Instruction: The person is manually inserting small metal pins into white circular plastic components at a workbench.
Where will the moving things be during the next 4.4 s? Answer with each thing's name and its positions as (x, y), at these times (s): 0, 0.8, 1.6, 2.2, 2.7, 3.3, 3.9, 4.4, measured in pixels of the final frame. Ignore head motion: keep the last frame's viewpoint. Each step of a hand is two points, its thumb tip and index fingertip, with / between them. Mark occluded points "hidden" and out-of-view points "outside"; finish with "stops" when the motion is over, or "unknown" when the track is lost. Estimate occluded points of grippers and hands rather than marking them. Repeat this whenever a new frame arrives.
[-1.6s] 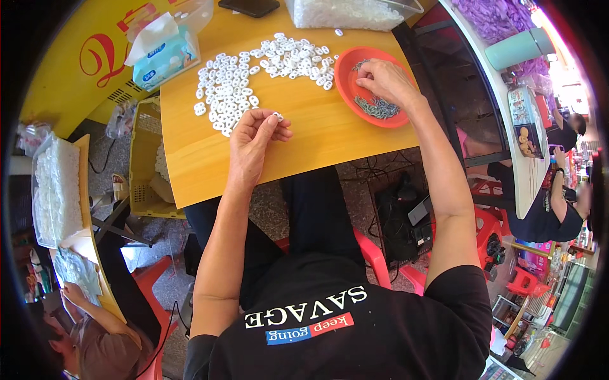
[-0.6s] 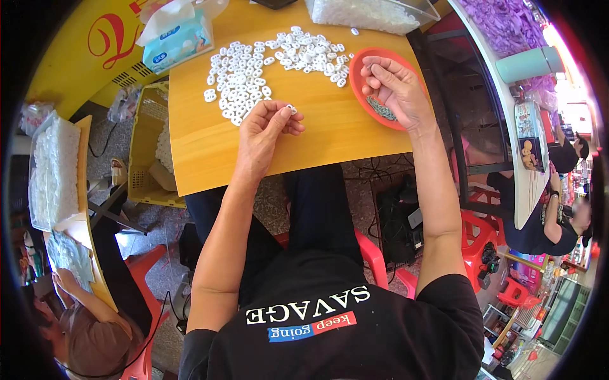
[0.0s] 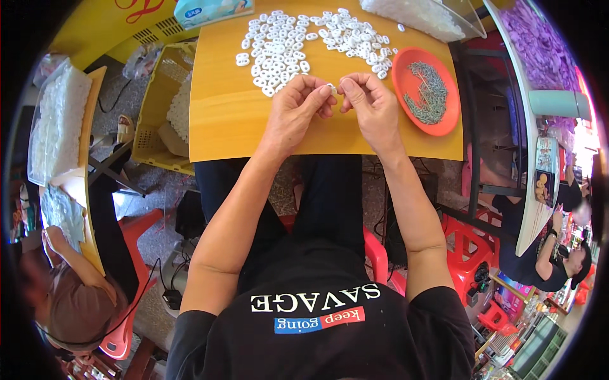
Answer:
white plastic component: hidden hidden hidden hidden hidden (308, 36) (304, 39) (338, 74)
right hand: (345, 82)/(342, 83) (341, 86)/(338, 86) (344, 88)/(338, 82) (336, 89)/(341, 88) (339, 88)/(345, 88) (338, 69)/(340, 70) (317, 47)/(311, 39) (348, 77)/(344, 67)

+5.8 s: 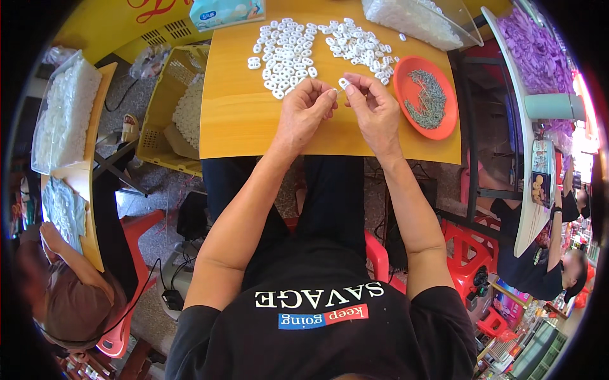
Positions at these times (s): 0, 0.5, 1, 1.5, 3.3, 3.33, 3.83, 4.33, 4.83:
white plastic component: (334, 91) (332, 90) (333, 90) (334, 89) (332, 108) (332, 108) (230, 78) hidden hidden
white plastic component: (344, 84) (340, 86) (337, 86) (340, 86) (335, 110) (334, 110) (230, 78) hidden hidden
white plastic component: hidden hidden hidden hidden hidden hidden hidden (353, 65) (341, 80)
left hand: (335, 91)/(334, 93) (332, 91)/(333, 92) (330, 90)/(331, 91) (330, 90)/(335, 88) (333, 113)/(347, 104) (333, 113)/(347, 106) (239, 81)/(238, 67) (224, 82)/(215, 63) (334, 92)/(338, 82)
right hand: (351, 88)/(348, 78) (345, 92)/(344, 82) (341, 93)/(341, 84) (346, 89)/(344, 80) (347, 113)/(345, 78) (348, 114)/(346, 78) (339, 101)/(335, 85) (357, 66)/(361, 65) (345, 81)/(348, 79)

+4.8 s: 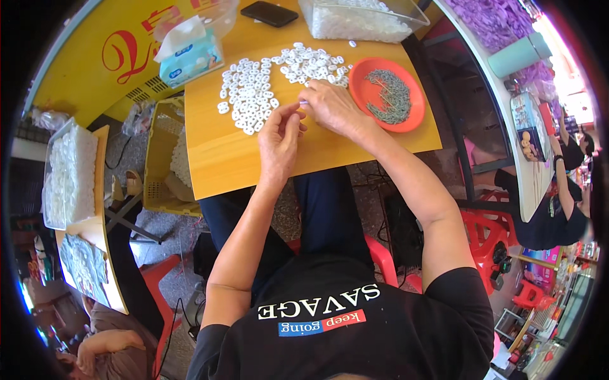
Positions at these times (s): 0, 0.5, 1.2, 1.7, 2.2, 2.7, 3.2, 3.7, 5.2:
white plastic component: (304, 103) (294, 113) stops
small metal pin: hidden hidden hidden hidden hidden hidden (382, 74) (301, 112) (298, 116)
left hand: (297, 116)/(299, 106) (289, 115)/(289, 113) (290, 117)/(290, 114) (291, 118)/(292, 115) (293, 118)/(293, 115) (293, 118)/(293, 115) (290, 116)/(291, 113) (295, 116)/(295, 116) (297, 118)/(298, 118)
right hand: (307, 103)/(310, 100) (301, 108)/(298, 106) (360, 89)/(360, 84) (384, 90)/(385, 86) (377, 80)/(376, 78) (378, 90)/(383, 88) (384, 76)/(386, 72) (307, 107)/(303, 105) (301, 112)/(303, 115)

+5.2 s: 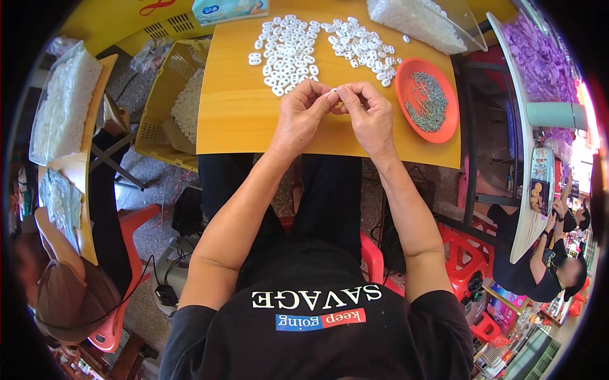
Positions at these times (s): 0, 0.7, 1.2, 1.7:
right hand: (342, 88)/(341, 92) (344, 91)/(347, 93) (391, 58)/(394, 56) (376, 65)/(378, 56)

